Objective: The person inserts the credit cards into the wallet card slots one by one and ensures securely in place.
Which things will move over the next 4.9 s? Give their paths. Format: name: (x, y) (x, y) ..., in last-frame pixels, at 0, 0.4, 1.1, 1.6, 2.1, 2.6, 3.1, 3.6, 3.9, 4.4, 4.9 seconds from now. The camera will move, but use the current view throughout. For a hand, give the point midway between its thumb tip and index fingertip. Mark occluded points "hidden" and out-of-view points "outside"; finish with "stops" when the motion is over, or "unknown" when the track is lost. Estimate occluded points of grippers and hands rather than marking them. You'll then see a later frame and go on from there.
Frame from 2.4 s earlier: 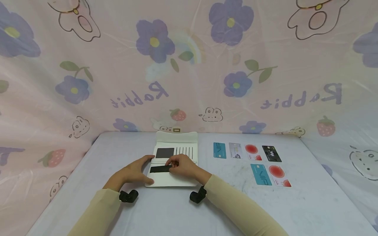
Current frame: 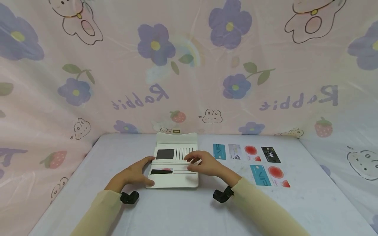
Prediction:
teal VIP card: (220, 151) (220, 151) (220, 151) (219, 151) (219, 151) (219, 151) (219, 151) (221, 154) (222, 154) (217, 153) (214, 156)
right hand: (187, 165) (202, 157) (216, 151) (218, 150) (218, 150) (218, 151) (219, 149) (222, 147) (223, 145) (224, 146) (220, 148)

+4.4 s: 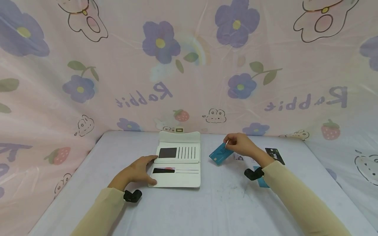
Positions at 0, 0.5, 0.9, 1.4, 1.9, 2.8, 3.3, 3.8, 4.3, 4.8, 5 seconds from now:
teal VIP card: (221, 153) (217, 157) (210, 158) (201, 159) (193, 160) (189, 160) (189, 162) stops
right hand: (227, 146) (223, 148) (218, 152) (209, 156) (203, 159) (200, 162) stops

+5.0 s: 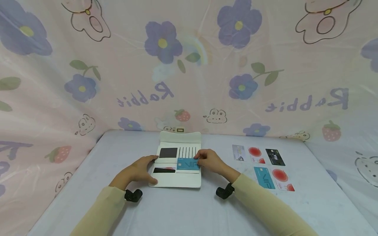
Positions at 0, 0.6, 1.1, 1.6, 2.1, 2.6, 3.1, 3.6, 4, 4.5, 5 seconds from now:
right hand: (198, 162) (197, 164) (197, 164) (197, 165) (197, 167) (197, 168) stops

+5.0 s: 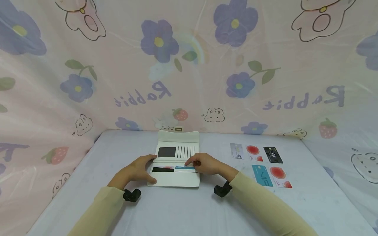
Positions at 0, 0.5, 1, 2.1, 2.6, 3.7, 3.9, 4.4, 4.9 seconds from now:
right hand: (192, 167) (198, 163) (212, 162) (250, 166) (257, 172) (259, 176) (259, 175) (259, 172) (263, 166)

